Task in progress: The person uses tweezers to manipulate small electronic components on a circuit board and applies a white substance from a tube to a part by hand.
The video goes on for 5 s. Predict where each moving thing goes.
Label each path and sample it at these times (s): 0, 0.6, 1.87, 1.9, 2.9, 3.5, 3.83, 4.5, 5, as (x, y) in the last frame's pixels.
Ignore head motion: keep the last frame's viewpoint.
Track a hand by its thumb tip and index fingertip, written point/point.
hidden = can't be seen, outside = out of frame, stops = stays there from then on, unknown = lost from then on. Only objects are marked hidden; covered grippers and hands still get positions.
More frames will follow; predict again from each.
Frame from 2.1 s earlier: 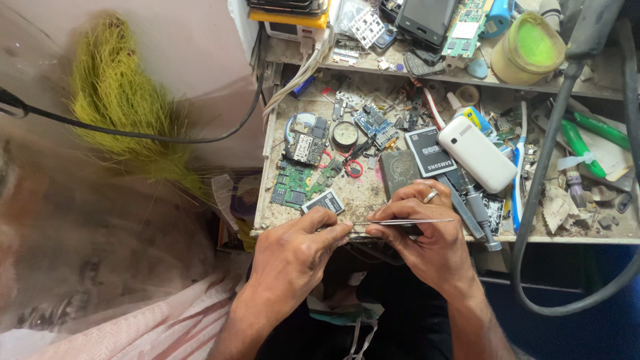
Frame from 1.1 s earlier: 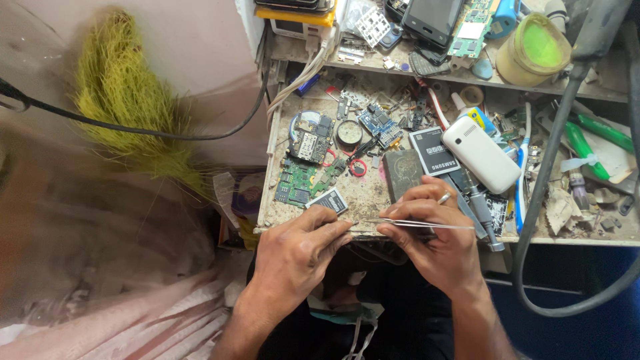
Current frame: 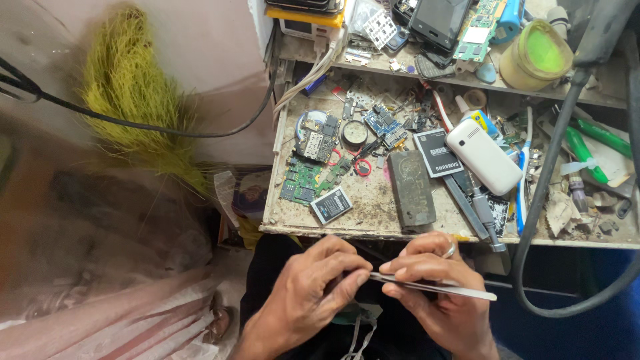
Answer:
metal tweezers: (432, 286) (438, 255) (453, 247) (451, 246) (457, 246) (478, 206) (479, 206) (438, 244) (444, 245)
left hand: (364, 277)/(364, 267) (339, 253)/(328, 257) (348, 236)/(343, 227) stops
right hand: (383, 288)/(400, 274) (399, 251)/(412, 240) (423, 227)/(432, 222) (425, 226)/(432, 220) (437, 236)/(436, 219) (445, 211)/(451, 196) (446, 208)/(450, 195) (441, 241)/(424, 225) (442, 243)/(430, 225)

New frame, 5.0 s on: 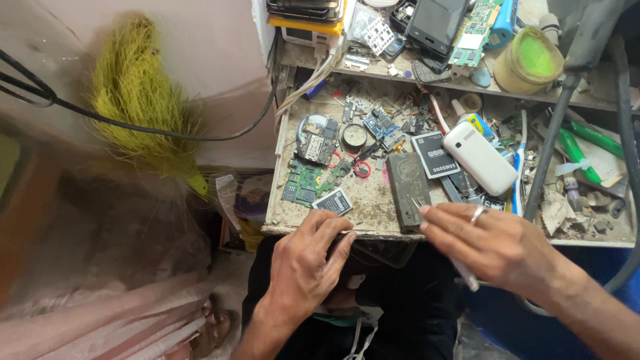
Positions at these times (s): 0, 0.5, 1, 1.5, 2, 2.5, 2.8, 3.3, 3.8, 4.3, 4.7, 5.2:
metal tweezers: (444, 245) (457, 236) (458, 231) (458, 231) (433, 243) (434, 241) (436, 241) (445, 239) (458, 244) (460, 241) (454, 245) (519, 227)
left hand: (354, 238)/(347, 227) (357, 234)/(354, 223) (361, 239)/(361, 223) (360, 240)/(358, 225) (362, 238)/(360, 225) (367, 230)/(368, 213) (389, 211)/(413, 190) (388, 208)/(408, 191) (359, 223)/(353, 218) (358, 222)/(354, 224) (364, 221)/(359, 216) (345, 234)/(341, 220)
right hand: (442, 243)/(430, 225) (430, 220)/(444, 215) (430, 218)/(441, 210) (431, 213)/(441, 205) (437, 248)/(420, 224) (443, 246)/(422, 221) (444, 248)/(422, 221) (447, 245)/(428, 219) (416, 241)/(425, 226) (421, 236)/(431, 222) (418, 240)/(427, 224) (476, 222)/(486, 208)

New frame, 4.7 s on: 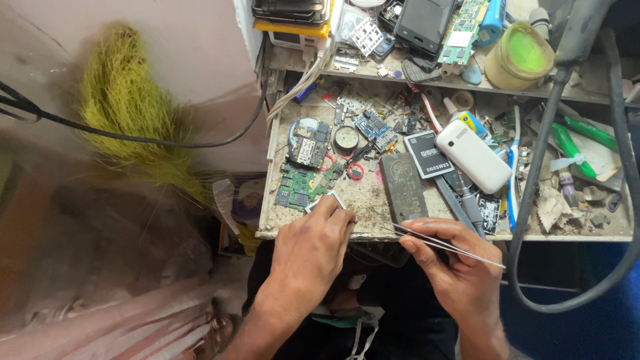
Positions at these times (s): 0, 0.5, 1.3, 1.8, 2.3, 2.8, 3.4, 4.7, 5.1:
metal tweezers: (443, 246) (507, 226) (597, 184) (586, 153) (432, 301) (421, 300) (446, 223) (443, 259) hidden
small translucent white tube: (567, 162) (567, 162) (567, 162) (574, 152) (410, 273) (413, 245) (416, 213) (389, 252) (388, 252)
left hand: (353, 225)/(349, 220) (333, 238)/(329, 225) (335, 304)/(332, 300) (342, 305)/(339, 303) (402, 283)/(392, 257) (384, 278)/(380, 270) (368, 267)/(362, 258) (360, 242)/(369, 233) (375, 252)/(372, 239)
right hand: (408, 243)/(416, 225) (465, 222)/(475, 208) (573, 175)/(582, 176) (554, 152)/(580, 155) (402, 283)/(422, 262) (379, 288)/(385, 276) (417, 219)/(417, 208) (399, 260)/(396, 247) (391, 260)/(391, 249)

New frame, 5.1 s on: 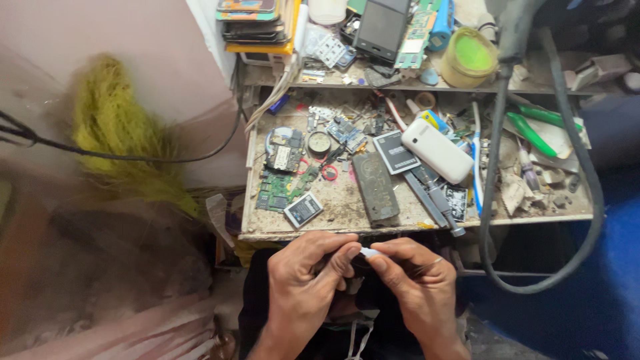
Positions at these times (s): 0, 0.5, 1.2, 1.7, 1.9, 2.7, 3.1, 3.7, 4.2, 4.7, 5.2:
metal tweezers: hidden hidden (525, 139) (522, 207) (455, 199) (427, 189) (426, 190) (427, 191) (432, 193) (429, 204) (427, 203)
small translucent white tube: (370, 253) (372, 260) (513, 133) (505, 142) stops
left hand: (355, 253)/(352, 241) (369, 256)/(370, 246) (337, 272)/(335, 252) (319, 239)/(315, 228) stops
right hand: (374, 261)/(374, 250) (373, 267)/(366, 260) (505, 141)/(516, 143) (532, 173)/(485, 182) (461, 183)/(424, 198) (401, 196)/(406, 187) (402, 196)/(405, 187) (402, 196)/(406, 189) (405, 197)/(408, 190) (405, 214)/(408, 204) (403, 214)/(406, 203)

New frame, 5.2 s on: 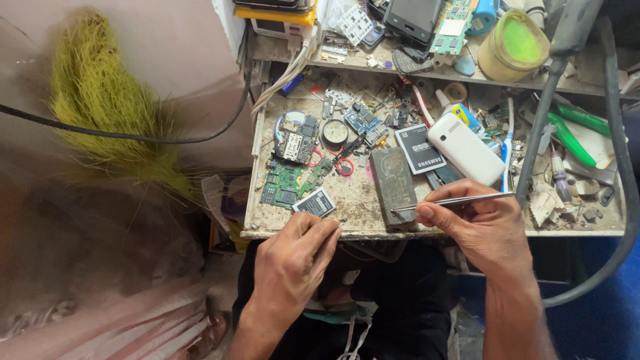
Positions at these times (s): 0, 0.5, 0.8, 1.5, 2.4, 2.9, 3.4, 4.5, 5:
metal tweezers: (453, 201) (453, 201) (453, 201) (455, 202) (454, 206) (454, 205) (440, 210) (398, 219) (397, 219)
left hand: (339, 234)/(336, 224) (340, 234)/(336, 224) (341, 234)/(335, 224) (363, 233)/(380, 207) (340, 231)/(337, 221) (339, 231)/(335, 222) (332, 234)/(328, 222) (337, 239)/(333, 220) (339, 240)/(335, 221)
right hand: (426, 210)/(429, 199) (426, 211)/(430, 199) (425, 211)/(430, 199) (425, 214)/(431, 200) (425, 213)/(430, 201) (425, 212)/(429, 202) (410, 218)/(415, 207) (366, 227)/(376, 215) (365, 228)/(375, 215)

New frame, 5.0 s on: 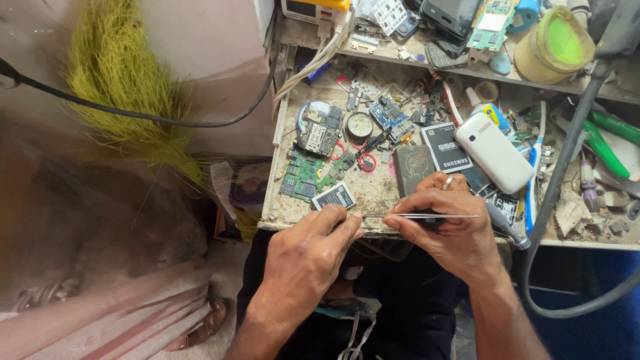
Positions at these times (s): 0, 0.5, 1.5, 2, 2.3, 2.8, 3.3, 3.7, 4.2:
metal tweezers: (423, 216) (423, 216) (424, 217) (425, 216) (446, 214) (425, 263) (410, 262) stops
left hand: (362, 235)/(359, 215) (362, 235)/(359, 214) (359, 238)/(360, 214) (340, 244)/(356, 213) (344, 241)/(356, 214) (347, 244)/(361, 213) (347, 245)/(362, 215) (347, 246)/(361, 214) (358, 238)/(361, 217)
right hand: (388, 223)/(400, 211) (388, 223)/(400, 211) (389, 222)/(401, 210) (391, 224)/(404, 210) (405, 219)/(416, 206) (394, 239)/(411, 239) (381, 241)/(397, 237) stops

